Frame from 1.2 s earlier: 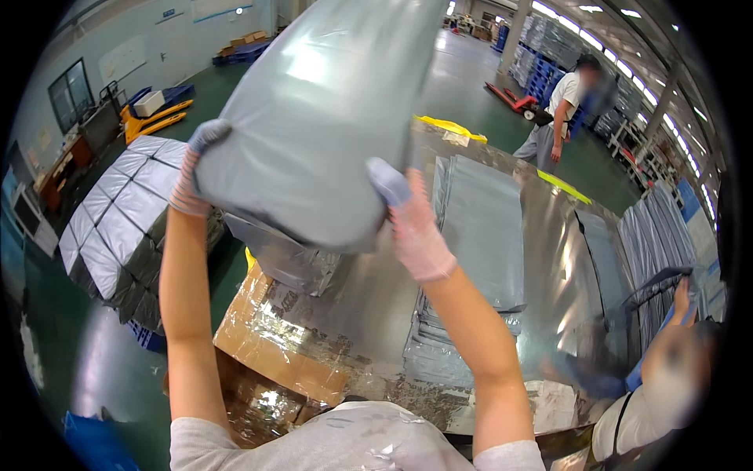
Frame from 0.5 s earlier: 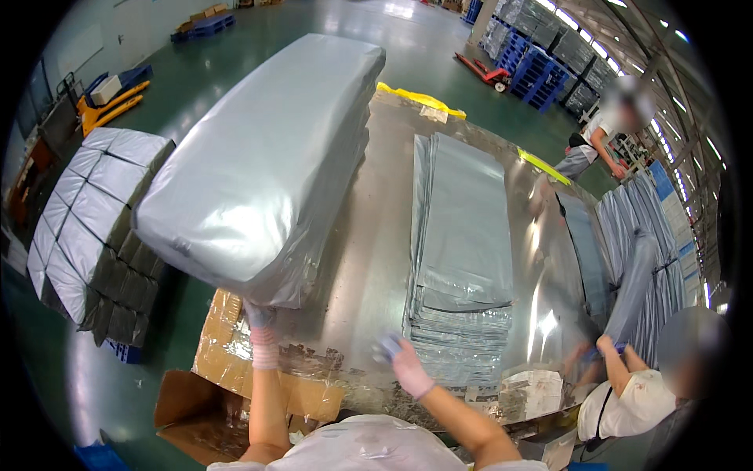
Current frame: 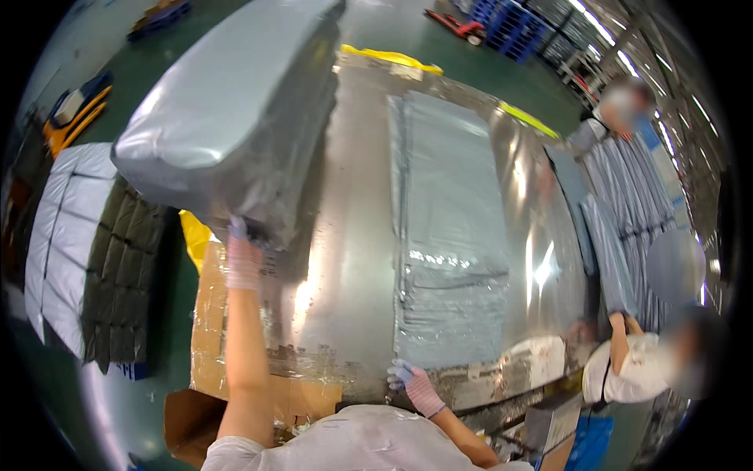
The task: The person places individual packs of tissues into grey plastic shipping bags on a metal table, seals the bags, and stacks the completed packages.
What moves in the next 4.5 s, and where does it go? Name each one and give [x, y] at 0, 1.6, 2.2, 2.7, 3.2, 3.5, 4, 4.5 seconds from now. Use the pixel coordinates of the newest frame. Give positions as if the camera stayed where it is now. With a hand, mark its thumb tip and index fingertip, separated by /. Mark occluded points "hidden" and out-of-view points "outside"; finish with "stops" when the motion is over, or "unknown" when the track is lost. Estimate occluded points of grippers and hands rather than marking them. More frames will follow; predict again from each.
blue Manhua tissue pack: hidden [574, 435] [574, 435] [574, 435] [574, 445] [572, 439] [576, 441] [571, 418]
flat grey shipping bag: [451, 188] [451, 188] [452, 196] [470, 193] stops
left hand: [234, 213]/[246, 209] [488, 294]/[490, 279] [481, 275]/[482, 270] [516, 256]/[513, 244] [455, 318]/[462, 294] [442, 332]/[444, 311] [443, 341]/[443, 321] [452, 343]/[449, 324]
right hand: [397, 371]/[393, 366] [519, 369]/[516, 364] [489, 297]/[490, 282] [493, 305]/[495, 290] [549, 402]/[556, 396] [547, 416]/[552, 407] [558, 411]/[558, 409] [546, 404]/[545, 400]

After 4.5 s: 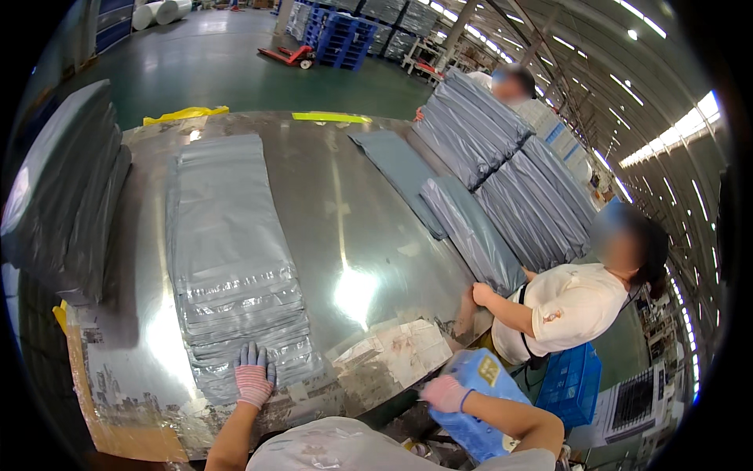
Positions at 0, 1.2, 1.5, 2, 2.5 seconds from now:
blue Manhua tissue pack: [482, 406] [304, 345] [312, 336] [303, 349] [260, 386]
left hand: [273, 368]/[261, 350] [262, 377]/[255, 365] [258, 347]/[247, 330] [289, 383]/[273, 375] [243, 403]/[234, 386]
right hand: [433, 403]/[432, 399] [385, 345]/[390, 347] [361, 342]/[369, 346] [343, 349]/[355, 353] [297, 398]/[330, 382]

